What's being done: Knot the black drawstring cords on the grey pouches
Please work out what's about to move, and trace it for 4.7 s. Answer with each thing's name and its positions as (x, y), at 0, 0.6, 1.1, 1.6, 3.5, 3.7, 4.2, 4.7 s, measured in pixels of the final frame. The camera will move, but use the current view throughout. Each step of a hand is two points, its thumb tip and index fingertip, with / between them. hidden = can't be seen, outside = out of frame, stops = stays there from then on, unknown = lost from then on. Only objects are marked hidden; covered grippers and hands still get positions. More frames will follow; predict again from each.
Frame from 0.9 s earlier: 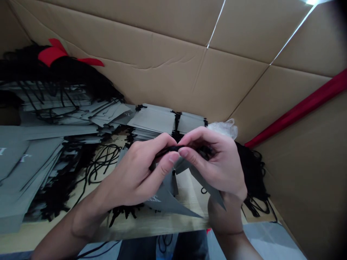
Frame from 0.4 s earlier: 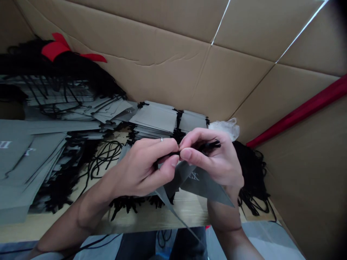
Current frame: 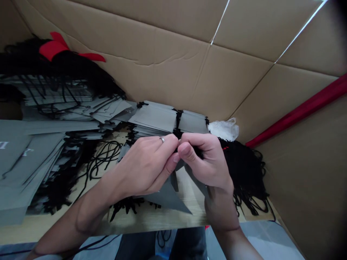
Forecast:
grey drawstring pouch with black cord: (165, 192) (185, 195) (173, 189) (172, 194) (147, 201) (156, 158) (178, 183) (178, 180)
grey drawstring pouch with knotted cord: (200, 182) (198, 182) (200, 184) (204, 188) (205, 177) (202, 177) (206, 168) (203, 164)
left hand: (181, 155)/(171, 164) (174, 159)/(181, 170) (185, 163)/(182, 169) (180, 160)/(177, 173) (143, 149)/(136, 152) (158, 148)/(165, 145) (169, 148)/(172, 149) (174, 145)/(177, 142)
right hand: (169, 156)/(187, 165) (168, 158)/(187, 174) (172, 149)/(184, 168) (169, 152)/(182, 171) (167, 153)/(171, 151) (165, 152)/(168, 138) (168, 151)/(177, 145) (183, 139)/(195, 135)

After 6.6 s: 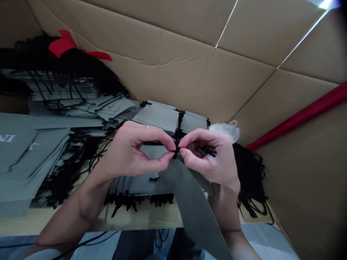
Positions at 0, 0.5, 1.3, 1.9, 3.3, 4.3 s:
grey drawstring pouch with black cord: (194, 202) (187, 193) (182, 188) (173, 205) (167, 188) (181, 172)
grey drawstring pouch with knotted cord: (205, 181) (203, 165) (207, 161) (208, 158) (209, 170) (207, 160)
left hand: (172, 151)/(174, 153) (175, 149)/(175, 155) (175, 147)/(178, 147) (178, 151)/(177, 146) (177, 151)/(180, 154) (175, 144)/(180, 146)
right hand: (180, 151)/(180, 150) (185, 146)/(180, 149) (187, 145)/(185, 144) (185, 148)/(186, 147) (183, 162)/(190, 151) (181, 147)/(184, 146)

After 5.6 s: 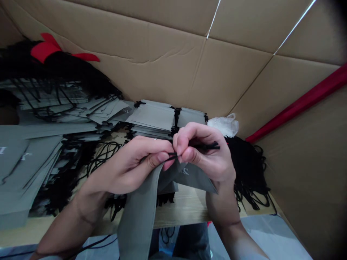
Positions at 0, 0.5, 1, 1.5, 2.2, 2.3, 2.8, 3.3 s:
grey drawstring pouch with black cord: (138, 209) (137, 202) (148, 187) (152, 180) (157, 176) (159, 176) (160, 178) (159, 204)
grey drawstring pouch with knotted cord: (195, 176) (209, 169) (207, 174) (205, 181) (198, 175) (194, 172) (192, 171) (192, 187)
left hand: (172, 154)/(164, 172) (166, 136)/(171, 140) (170, 142)/(170, 140) (168, 141)/(172, 139) (172, 144)/(166, 144) (172, 143)/(167, 140) (163, 143)/(168, 154) (173, 161)/(172, 174)
right hand: (175, 160)/(178, 156) (200, 141)/(197, 147) (189, 150)/(194, 138) (180, 147)/(183, 146) (169, 156)/(172, 139) (169, 152)/(172, 146) (163, 159)/(172, 150) (176, 164)/(179, 150)

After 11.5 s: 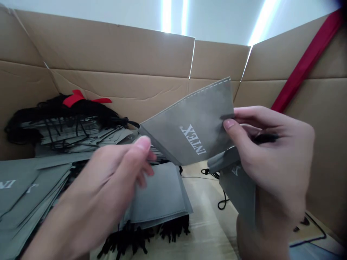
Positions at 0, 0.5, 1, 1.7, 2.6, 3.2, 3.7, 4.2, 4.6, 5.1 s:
grey drawstring pouch with black cord: (192, 124) (162, 169) (168, 221) (156, 224) (172, 203) (171, 193) (170, 192) (169, 194) (172, 200) (177, 203)
grey drawstring pouch with knotted cord: (237, 184) (227, 182) (236, 194) (238, 200) (226, 189) (231, 192) (222, 171) (217, 168) (226, 199) (221, 193)
right hand: (228, 122)/(224, 120) (180, 190)/(180, 175) (181, 158)/(177, 120) (182, 168)/(179, 151) (190, 155)/(192, 151) (188, 154)/(190, 154) (190, 155)/(189, 154) (191, 157)/(190, 156) (188, 159)/(187, 156) (187, 154)/(188, 151)

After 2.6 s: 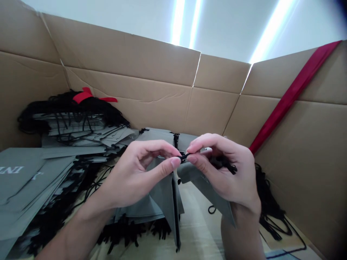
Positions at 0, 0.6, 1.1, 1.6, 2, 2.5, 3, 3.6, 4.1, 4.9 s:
grey drawstring pouch with black cord: (167, 196) (167, 188) (166, 188) (165, 190) (167, 194) (171, 198) (164, 189) (167, 207) (162, 190) (159, 184)
grey drawstring pouch with knotted cord: (211, 188) (215, 190) (211, 173) (207, 171) (212, 197) (208, 192) (208, 173) (209, 191) (205, 174) (209, 174)
left hand: (185, 162)/(184, 163) (185, 164)/(179, 152) (173, 153)/(181, 157) (167, 155)/(179, 161) (165, 153)/(178, 161) (172, 153)/(179, 158) (170, 158)/(175, 165) (172, 161)/(174, 163) (168, 159)/(169, 163) (171, 156)/(178, 161)
right hand: (185, 158)/(187, 155) (184, 157)/(185, 157) (186, 158)/(185, 157) (187, 160)/(185, 159) (183, 162)/(183, 158) (184, 157)/(185, 155) (185, 162)/(184, 162) (184, 162)/(185, 159) (182, 163)/(181, 166) (175, 170)/(180, 147)

